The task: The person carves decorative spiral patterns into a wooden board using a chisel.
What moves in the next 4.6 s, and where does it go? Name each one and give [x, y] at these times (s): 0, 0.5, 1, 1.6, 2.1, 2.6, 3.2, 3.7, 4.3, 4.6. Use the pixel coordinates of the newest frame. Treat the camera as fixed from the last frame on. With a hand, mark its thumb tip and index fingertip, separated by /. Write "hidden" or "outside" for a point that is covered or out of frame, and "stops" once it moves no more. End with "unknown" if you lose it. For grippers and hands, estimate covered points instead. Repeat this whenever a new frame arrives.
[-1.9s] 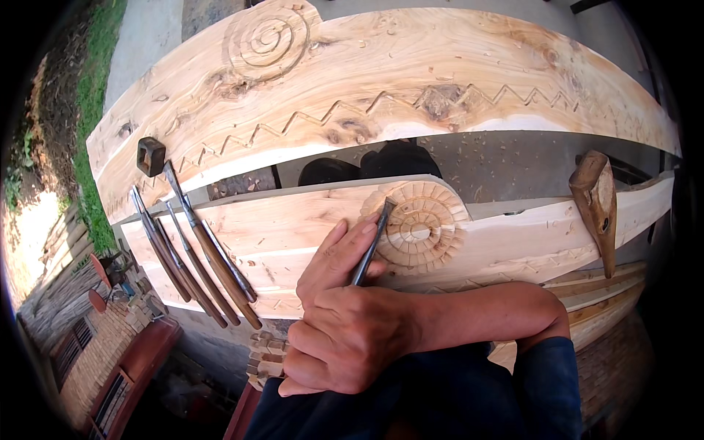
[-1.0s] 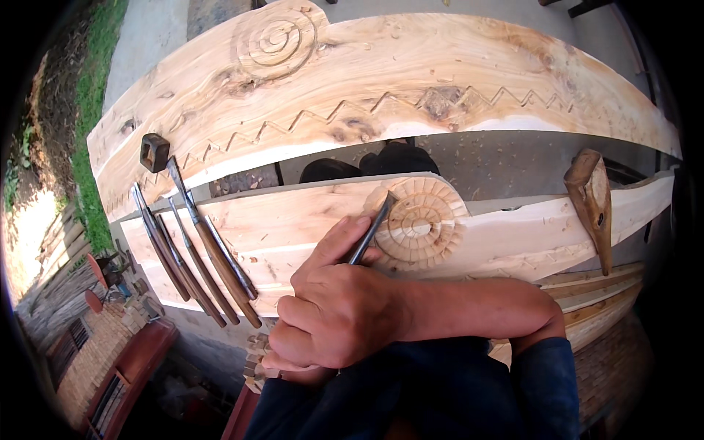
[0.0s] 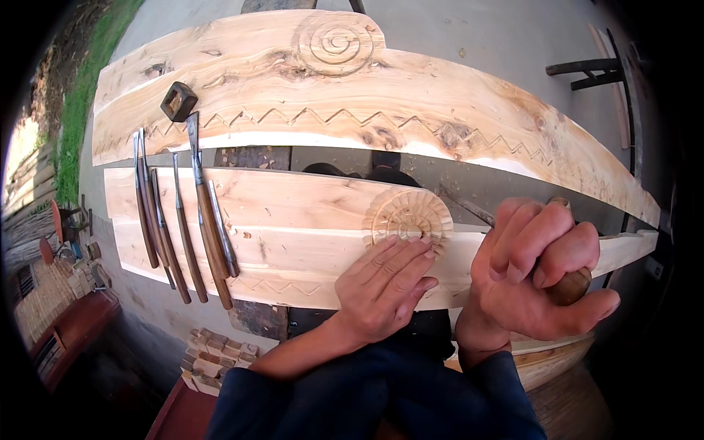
wood-handled carving chisel: [488, 220] [462, 216] [459, 215] [448, 218] [455, 217] [534, 273] [537, 323] [572, 248] [538, 199] [190, 109]
left hand: [429, 275]/[426, 248] [447, 270]/[435, 227] [446, 268]/[437, 230] [445, 268]/[436, 229] [450, 269]/[439, 232] [432, 294]/[430, 273] [431, 312]/[432, 300] [351, 283]/[343, 274] [353, 281]/[344, 275] [360, 273]/[349, 271]
right hand: [608, 332]/[532, 287] [618, 253]/[531, 262] [615, 240]/[529, 256] [604, 267]/[514, 266] [596, 227]/[518, 251] [629, 330]/[581, 314] [603, 350]/[571, 338] [644, 333]/[610, 277] [664, 268]/[605, 235] unknown

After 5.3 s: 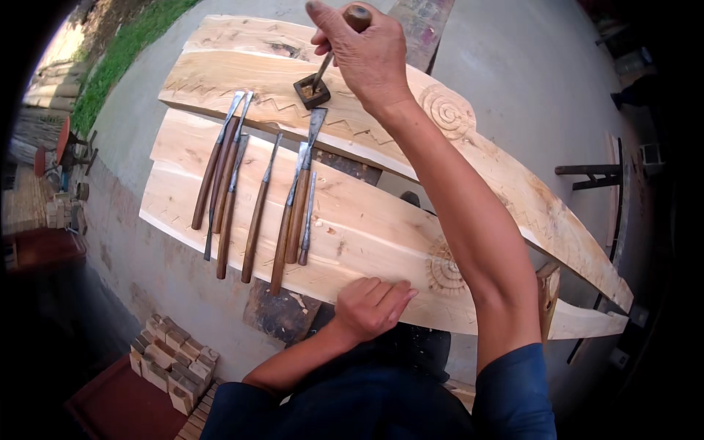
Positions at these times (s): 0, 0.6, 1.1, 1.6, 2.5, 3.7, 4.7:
wood-handled carving chisel: [328, 59] [486, 245] [429, 246] [433, 246] [436, 245] [421, 246] [485, 259]
left hand: [409, 289]/[406, 285] [439, 270]/[442, 248] [433, 248]/[432, 235] [438, 249]/[435, 238] unknown
right hand: [313, 6]/[327, 34] [391, 277]/[441, 263] [349, 317]/[372, 257] [349, 297]/[368, 224] [346, 294]/[375, 198] [317, 245]/[367, 203] [402, 279]/[442, 279]

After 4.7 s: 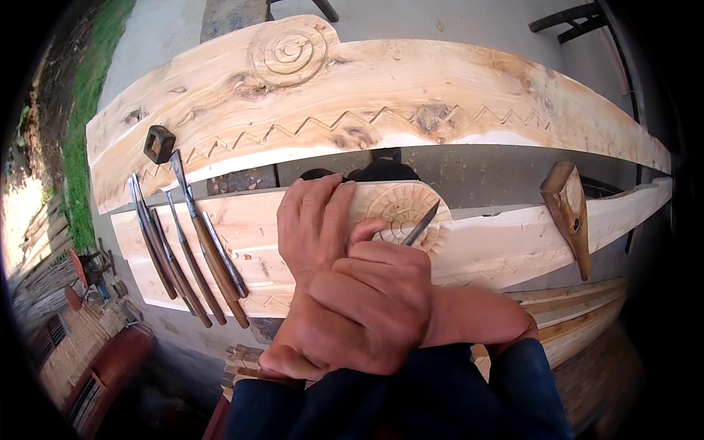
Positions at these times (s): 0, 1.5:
wood-handled carving chisel: [410, 239] [452, 204]
left hand: [380, 217]/[346, 186] [420, 254]/[388, 247]
right hand: [269, 329]/[327, 310] [630, 242]/[526, 240]

